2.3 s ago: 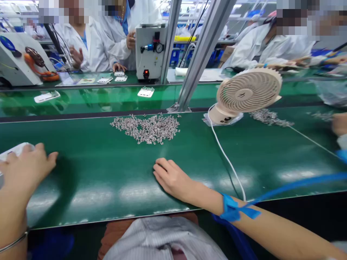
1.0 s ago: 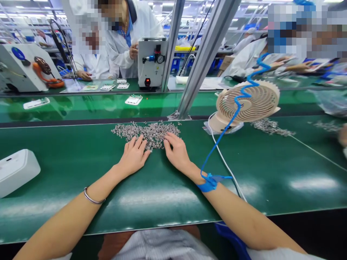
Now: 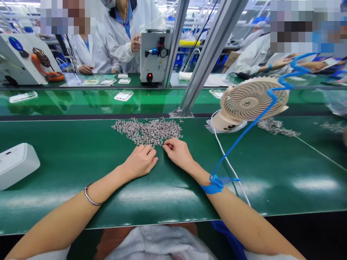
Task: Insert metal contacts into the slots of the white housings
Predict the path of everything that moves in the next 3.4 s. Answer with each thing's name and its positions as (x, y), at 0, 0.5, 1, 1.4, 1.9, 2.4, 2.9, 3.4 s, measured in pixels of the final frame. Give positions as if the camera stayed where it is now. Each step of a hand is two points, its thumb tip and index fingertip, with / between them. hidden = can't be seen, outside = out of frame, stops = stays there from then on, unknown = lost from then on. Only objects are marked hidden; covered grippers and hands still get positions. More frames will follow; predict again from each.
left hand: (156, 157)/(153, 155) (154, 152)/(157, 145) (152, 153)/(153, 156) (142, 119)/(143, 117) (132, 111)/(132, 116) (117, 105)/(124, 114) (138, 107)/(141, 114) (150, 107)/(152, 116)
right hand: (164, 145)/(163, 148) (162, 149)/(159, 152) (162, 150)/(161, 154) (163, 147)/(156, 147) (161, 148)/(155, 149) (161, 148)/(154, 151) (161, 147)/(154, 148) (185, 118)/(184, 118)

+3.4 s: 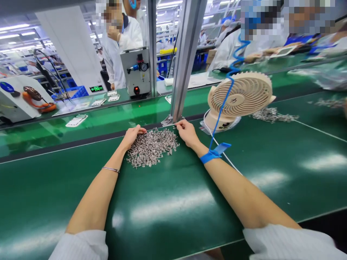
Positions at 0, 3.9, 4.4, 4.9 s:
left hand: (141, 122)/(145, 130) (125, 133)/(127, 136) (126, 133)/(129, 136) (123, 132)/(124, 134)

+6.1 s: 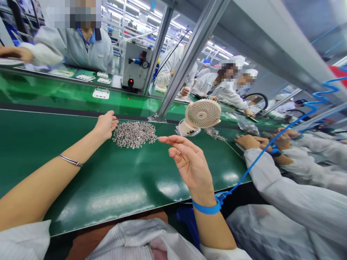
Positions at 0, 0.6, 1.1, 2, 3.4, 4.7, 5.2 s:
white plastic housing: hidden (248, 146) (248, 146) (161, 165) (127, 194) (134, 167) (135, 166)
left hand: (114, 112)/(117, 116) (131, 130)/(133, 124) (130, 131)/(130, 125) (146, 145)/(145, 131) (133, 188)/(135, 175) (139, 154)/(136, 154) (143, 155)/(136, 155)
right hand: (176, 143)/(171, 140) (137, 148)/(137, 136) (140, 135)/(140, 125) (161, 184)/(164, 155) (139, 145)/(137, 146) (147, 157)/(143, 160) (152, 159)/(146, 160)

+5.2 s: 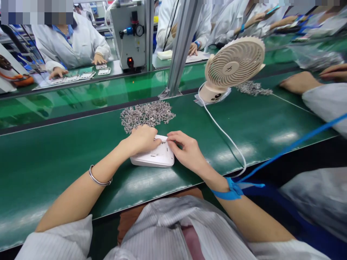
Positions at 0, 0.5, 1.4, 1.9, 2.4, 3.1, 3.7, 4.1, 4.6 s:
white plastic housing: (153, 152) (152, 153) (80, 144) (52, 148) (52, 148) hidden hidden hidden hidden
left hand: (159, 139)/(153, 140) (158, 140)/(152, 141) (83, 130)/(79, 128) (108, 118)/(104, 112) (116, 123)/(114, 123) (124, 126)/(121, 127) (149, 140)/(149, 142) (148, 140)/(150, 140) (149, 141)/(151, 139)
right hand: (170, 141)/(164, 143) (169, 147)/(161, 146) (163, 139)/(162, 138) (155, 129)/(153, 131) (154, 130)/(154, 134) (154, 132)/(153, 136) (147, 139)/(144, 142) (148, 137)/(147, 143) (146, 144)/(149, 145)

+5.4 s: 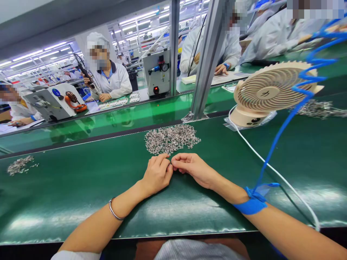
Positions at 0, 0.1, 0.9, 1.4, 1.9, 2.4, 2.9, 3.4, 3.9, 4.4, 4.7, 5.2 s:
white plastic housing: hidden hidden hidden hidden hidden (288, 154) (288, 154) (288, 154) (296, 151) (289, 132) (226, 145) (203, 177)
left hand: (170, 165)/(171, 166) (170, 165)/(170, 167) (171, 166)/(172, 166) (172, 166)/(171, 167) (171, 166)/(171, 166) (170, 165)/(171, 163) (169, 164)/(171, 163) (171, 164)/(173, 159) (172, 165)/(173, 159) (171, 166)/(172, 159) (169, 164)/(172, 152) (182, 186)/(190, 179)
right hand: (170, 163)/(174, 165) (170, 163)/(174, 165) (170, 161)/(173, 165) (171, 162)/(170, 163) (170, 160)/(171, 167) (171, 159)/(169, 163) (170, 164)/(172, 166) (184, 157)/(182, 163) (268, 154)/(262, 153) (275, 144)/(273, 146) (229, 170)/(224, 170) (232, 183)/(228, 187)

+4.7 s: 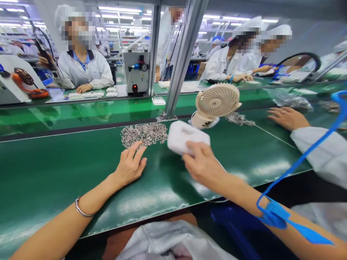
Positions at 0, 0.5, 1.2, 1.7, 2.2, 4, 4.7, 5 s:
white plastic housing: (188, 139) (170, 165) (186, 161) (184, 162) (185, 160) hidden (49, 154) (49, 154)
left hand: (143, 158)/(146, 146) (153, 176)/(160, 170) (190, 184)/(190, 168) (191, 183)/(192, 170) (191, 181)/(190, 171) unknown
right hand: (189, 159)/(185, 160) (190, 169)/(188, 173) (197, 158)/(195, 162) (193, 163)/(190, 165) (200, 165)/(192, 162) (175, 159)/(176, 149) (168, 130)/(168, 126) (168, 129)/(165, 129)

